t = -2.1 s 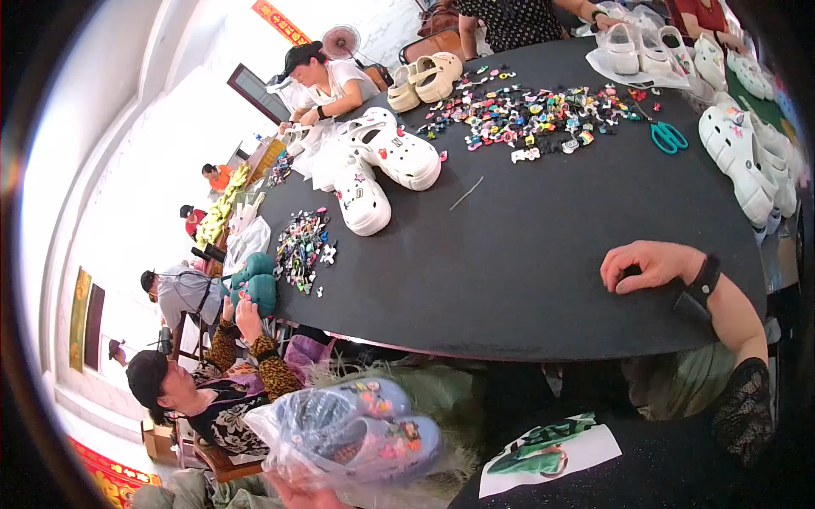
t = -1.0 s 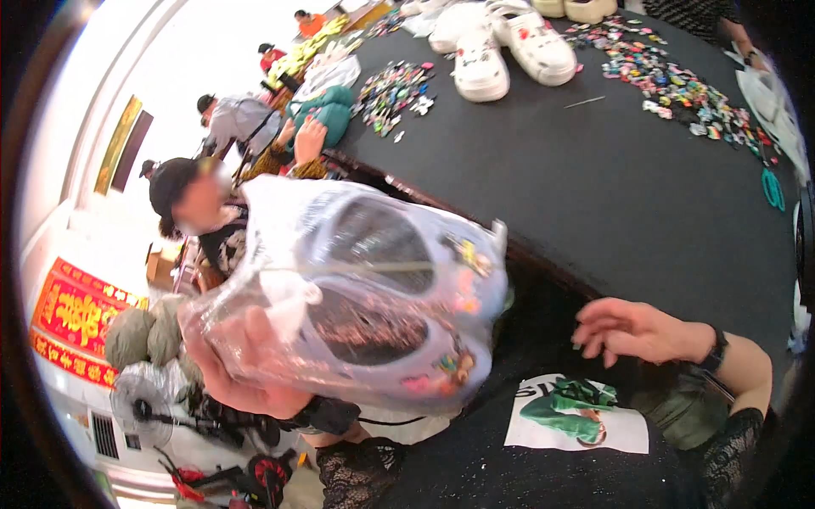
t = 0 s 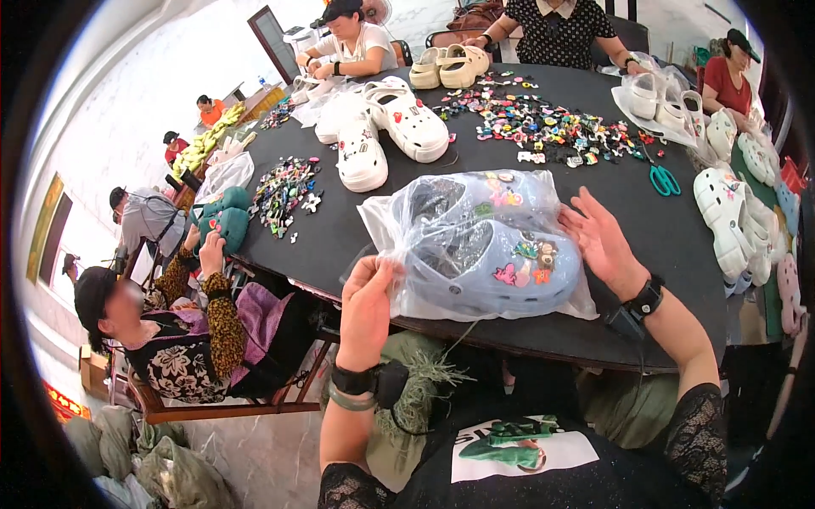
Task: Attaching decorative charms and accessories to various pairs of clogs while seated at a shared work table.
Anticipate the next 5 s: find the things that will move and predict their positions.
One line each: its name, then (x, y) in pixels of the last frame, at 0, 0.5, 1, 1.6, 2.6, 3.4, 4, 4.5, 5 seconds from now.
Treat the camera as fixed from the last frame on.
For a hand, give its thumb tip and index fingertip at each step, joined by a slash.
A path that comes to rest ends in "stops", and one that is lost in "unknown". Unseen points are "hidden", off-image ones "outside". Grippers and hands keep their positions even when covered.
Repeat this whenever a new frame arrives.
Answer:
light blue clog with bear charm: (490, 270) (491, 278) (487, 281) (551, 244) (572, 201) (570, 202) (547, 254) (580, 288) (604, 250)
light blue clog with heart charm: (478, 201) (482, 205) (477, 207) (472, 240) (529, 251) (567, 288) (553, 352) (601, 373) (617, 345)
clear plastic shoe bag: (471, 248) (465, 255) (467, 255) (504, 258) (565, 245) (573, 275) (570, 295) (548, 287) (508, 283)
thin green tie string: (456, 341) (455, 329) (576, 374) hidden hidden hidden hidden hidden hidden
teal and yellow shoe charm: (526, 251) (521, 267) (521, 265) hidden hidden hidden (520, 256) (550, 299) (586, 251)
pink shoe charm: (506, 274) (497, 289) (496, 288) hidden hidden hidden (554, 232) (576, 269) (612, 233)
left hand: (384, 261)/(390, 258) (384, 307)/(364, 296) (407, 309)/(397, 280) (578, 378)/(586, 352) (576, 362)/(589, 340) (434, 275)/(434, 254) (443, 262)/(457, 267) (429, 223)/(457, 224) (383, 221)/(398, 221)
right hand: (577, 194)/(554, 199) (642, 278)/(624, 277) (573, 335)/(577, 274) (557, 399)/(541, 388) (598, 286)/(598, 239) (623, 278)/(618, 247) (601, 333)/(595, 306) (640, 340)/(626, 326) (648, 328)/(639, 305)

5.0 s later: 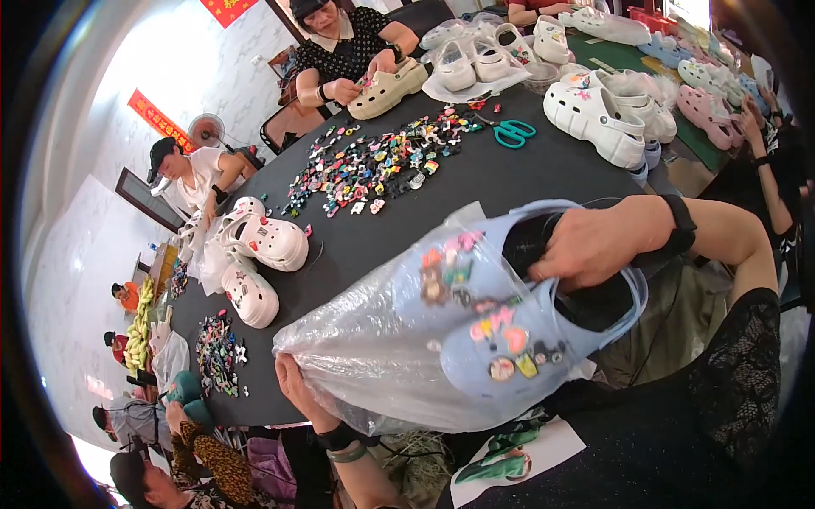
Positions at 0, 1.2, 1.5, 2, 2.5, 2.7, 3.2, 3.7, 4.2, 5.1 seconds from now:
light blue clog with bear charm: (471, 261) (488, 211) (488, 178) (483, 159) stops
light blue clog with heart charm: (532, 344) (559, 251) (552, 222) (531, 208) (527, 210) (527, 210) (527, 210) (527, 210) (527, 210) (515, 222)
clear plastic shoe bag: (407, 344) (408, 323) (405, 320) (400, 305) (399, 314) (409, 313) (401, 345) (447, 340) (417, 337) (427, 380)
teal and yellow shoe charm: (457, 272) (490, 205) (490, 167) hidden hidden hidden hidden hidden hidden hidden
pink shoe charm: (469, 241) (488, 180) (493, 148) hidden hidden hidden hidden hidden hidden hidden
left hand: (286, 351)/(297, 342) (350, 380)/(342, 375) (369, 386)/(330, 331) (405, 353)/(359, 288) (325, 330)/(285, 315) (334, 360)/(316, 340) (394, 420)/(349, 378) (403, 355)/(387, 337) (397, 403)/(339, 365) (514, 381)/(528, 333)
right hand: (565, 295)/(541, 282) (569, 189)/(547, 191) (568, 173)/(547, 170) (546, 171)/(533, 166) (534, 270)/(496, 248) (484, 405)/(435, 394) (478, 383)/(454, 382) (502, 345)/(501, 304) (477, 359)/(459, 335) (563, 243)/(561, 195)

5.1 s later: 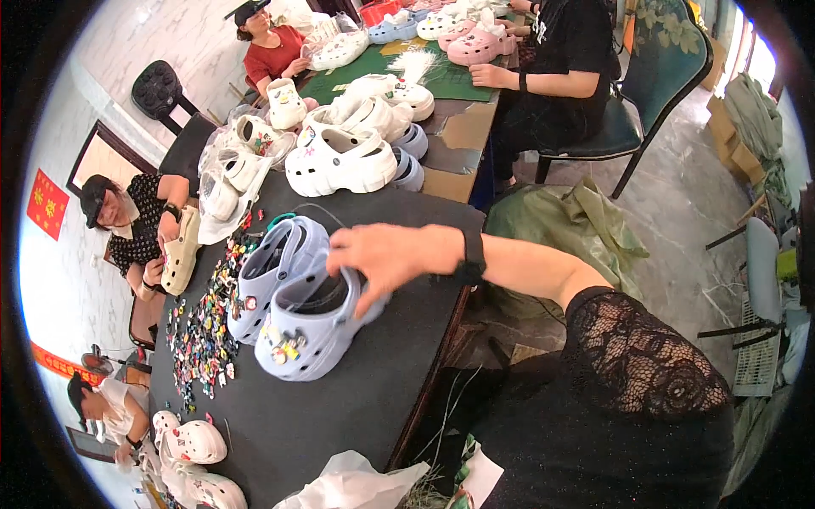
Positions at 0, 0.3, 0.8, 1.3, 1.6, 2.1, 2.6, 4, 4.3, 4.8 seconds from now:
light blue clog with bear charm: (270, 274) (270, 274) (270, 274) (270, 274) (270, 274) (270, 274) (270, 290) (338, 394) (310, 429) (309, 435)
light blue clog with heart charm: (316, 324) (307, 366) (293, 378) (282, 382) (290, 376) (295, 370) (302, 366) (264, 445) stops
clear plastic shoe bag: (357, 486) outside (418, 461) (296, 381) (305, 362) (296, 365) (250, 488) stops
teal and yellow shoe charm: hidden hidden hidden hidden hidden hidden hidden (282, 374) (274, 418) (282, 426)
pink shoe charm: hidden hidden hidden hidden hidden hidden hidden (319, 379) (308, 441) (321, 443)
left hand: (432, 432)/(407, 391) (428, 458)/(398, 430) (430, 461)/(401, 442) (402, 389)/(353, 372) (391, 374)/(367, 364) (383, 377)/(368, 366) (388, 378)/(359, 358) (277, 407)/(295, 390) (262, 425)/(276, 415) (268, 431)/(289, 415)
right hand: (363, 313)/(333, 273) (374, 389)/(342, 335) (453, 476)/(359, 453) (348, 345)/(325, 335) (321, 337)/(303, 327) (339, 333)/(279, 332) (272, 300)/(238, 295) (272, 336)/(276, 345) (311, 394)/(286, 365) (318, 408)/(279, 397)

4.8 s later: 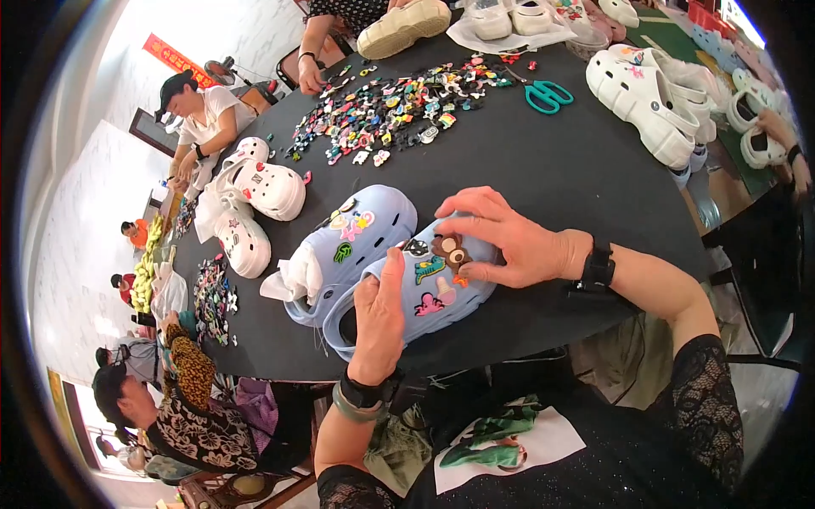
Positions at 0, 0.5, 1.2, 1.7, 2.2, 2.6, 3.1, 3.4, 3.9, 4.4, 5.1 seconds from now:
light blue clog with bear charm: (420, 286) (413, 296) (407, 296) (399, 301) (389, 308) (389, 308) (389, 308) (402, 301) (399, 290) (379, 303) (397, 297)
teal and yellow shoe charm: (429, 268) hidden hidden (401, 247) (488, 173) stops
pink shoe charm: (428, 305) (425, 301) (425, 291) (424, 291) (432, 286) (432, 286) (432, 286) (432, 286) (422, 298) (437, 254) (459, 186)
left hand: (392, 251)/(426, 253) (385, 245)/(418, 252) (385, 236)/(417, 245) (383, 243)/(416, 244) (376, 295)/(350, 280) (297, 285)/(294, 268) (302, 292)/(298, 276) (309, 308)/(284, 295) (401, 297)/(398, 300) (410, 272)/(407, 270) (406, 271)/(402, 277)
right hand: (465, 276)/(441, 232) (414, 287)/(421, 268) (408, 268)/(422, 252) (419, 273)/(442, 258) (464, 175)/(488, 177) (468, 171)/(490, 171) (411, 248)/(406, 235) (396, 242)/(404, 236) (443, 306)/(412, 278) (431, 318)/(426, 304) (429, 209)/(451, 197)

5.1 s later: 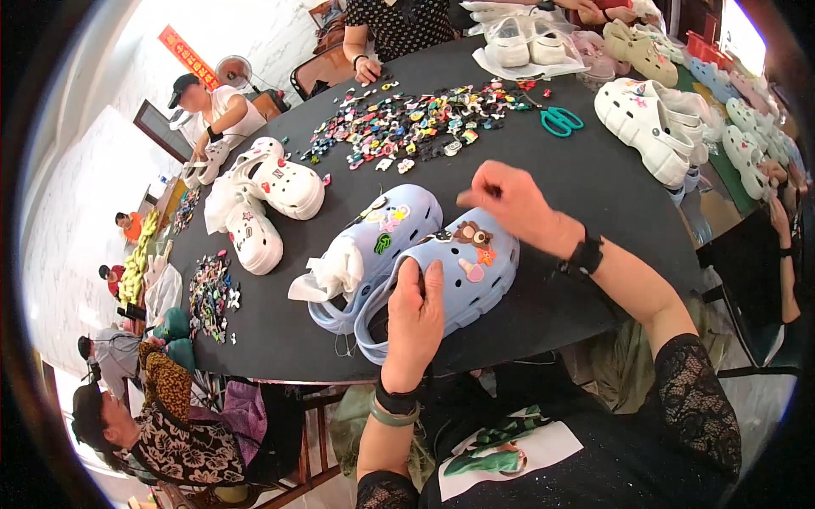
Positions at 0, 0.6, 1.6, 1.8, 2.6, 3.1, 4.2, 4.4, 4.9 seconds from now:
light blue clog with bear charm: (446, 280) (438, 280) (475, 283) (475, 283) (507, 263) (505, 264) (752, 181) (777, 208) hidden
light blue clog with heart charm: (379, 248) (365, 244) (393, 279) (388, 284) (437, 289) (419, 304) (692, 166) (749, 163) hidden
clear plastic shoe bag: (331, 272) (331, 272) (331, 272) (331, 272) (478, 372) (459, 339) (755, 250) (759, 201) hidden
pink shoe charm: (492, 191) (529, 186) hidden hidden hidden hidden hidden hidden hidden
left hand: (439, 267)/(431, 273) (292, 274)/(301, 265) (366, 320)/(369, 304) (366, 329)/(369, 308) (484, 381)/(396, 323) (445, 370)/(404, 333) (462, 346)/(441, 309) (481, 342)/(461, 307) (508, 351)/(472, 321)
right hand: (461, 211)/(480, 202) (469, 222)/(502, 250) (518, 159)/(517, 154) (479, 244)/(479, 242) (531, 345)/(530, 288) (484, 341)/(504, 290) (727, 254)/(725, 242) (758, 213)/(759, 216) (706, 154)/(703, 147)

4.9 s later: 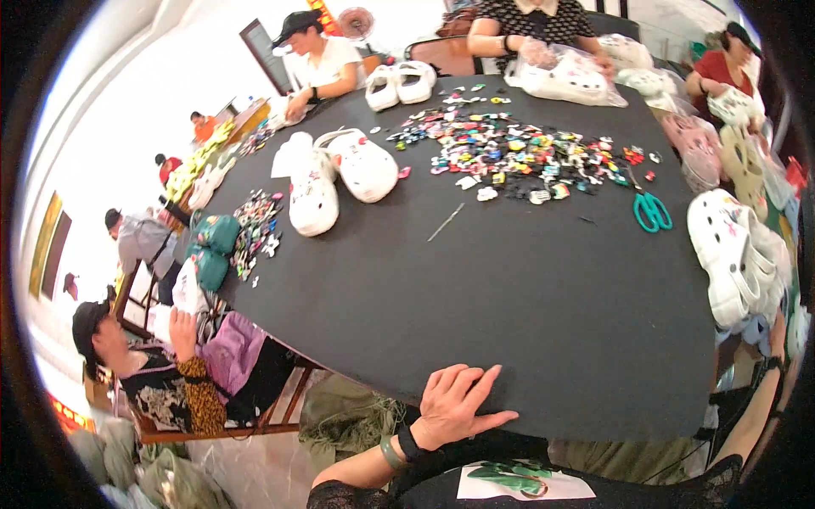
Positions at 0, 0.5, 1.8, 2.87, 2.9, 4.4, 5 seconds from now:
white clog stuffed with plastic: (311, 191) (311, 191) (324, 175) (361, 239) (362, 240) (411, 272) (389, 274)
white clog with red charms: (360, 163) (360, 163) (360, 163) (363, 167) (364, 169) (352, 200) (373, 193)
left hand: (512, 411)/(497, 370) (517, 400)/(507, 366) (340, 204)/(315, 183) (339, 231)/(314, 217) (330, 218)/(301, 205) (395, 338)/(381, 330) (314, 221)/(314, 208)

